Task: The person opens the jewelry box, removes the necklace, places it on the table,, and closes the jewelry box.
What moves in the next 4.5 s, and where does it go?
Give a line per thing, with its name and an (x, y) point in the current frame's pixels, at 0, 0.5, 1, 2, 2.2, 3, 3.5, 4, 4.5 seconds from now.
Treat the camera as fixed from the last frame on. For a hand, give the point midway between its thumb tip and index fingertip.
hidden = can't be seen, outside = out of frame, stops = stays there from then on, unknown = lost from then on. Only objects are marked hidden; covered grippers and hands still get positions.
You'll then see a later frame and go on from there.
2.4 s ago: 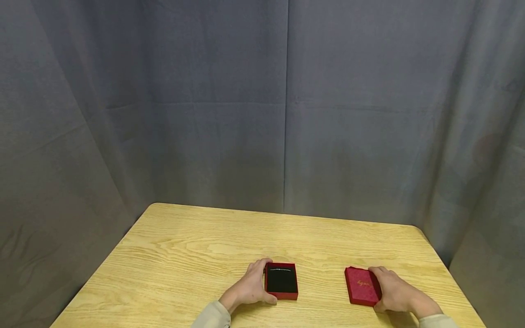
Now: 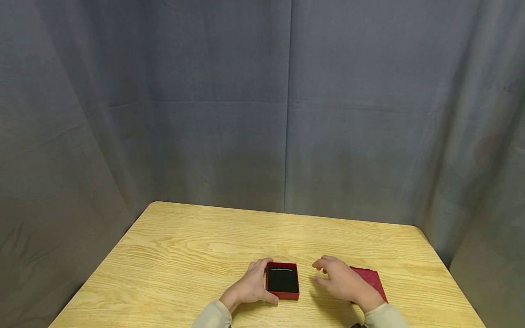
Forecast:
right hand: (310, 266) (300, 266) (293, 267) (291, 267) (291, 268) (289, 270) (291, 269) (294, 267) (293, 264)

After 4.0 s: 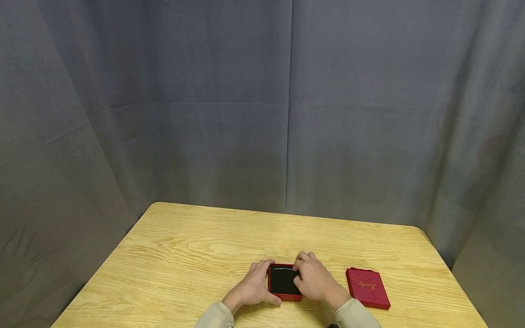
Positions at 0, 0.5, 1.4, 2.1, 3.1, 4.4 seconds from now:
right hand: (295, 268) (295, 265) (293, 264) (291, 264) (290, 260) (293, 256)

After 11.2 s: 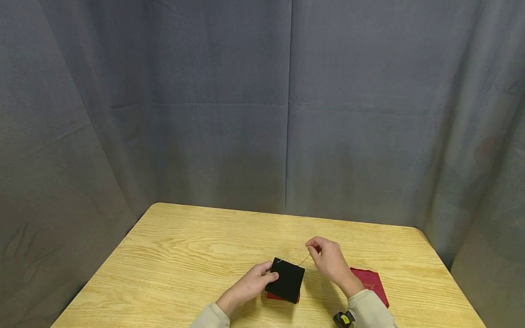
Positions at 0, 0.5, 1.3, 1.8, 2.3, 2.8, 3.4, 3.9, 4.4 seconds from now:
thin silver necklace: (299, 252) (303, 251) (308, 250) (310, 249) (313, 247) (315, 245) (317, 246) stops
right hand: (306, 242) (312, 238) (321, 231) (327, 230) (332, 227) (338, 225) (343, 226) (346, 226) (348, 226)

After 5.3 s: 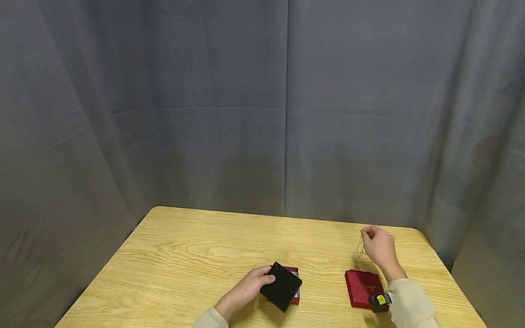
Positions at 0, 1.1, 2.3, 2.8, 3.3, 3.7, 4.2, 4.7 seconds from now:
black foam jewelry insert: (281, 286) (282, 276) (284, 277) (284, 277) (284, 276) (285, 277) (287, 277) (289, 276)
thin silver necklace: (361, 245) (361, 252) (357, 256) stops
right hand: (358, 228) (328, 256) (318, 264) (314, 258) (307, 256) (299, 253) (292, 259) (295, 260)

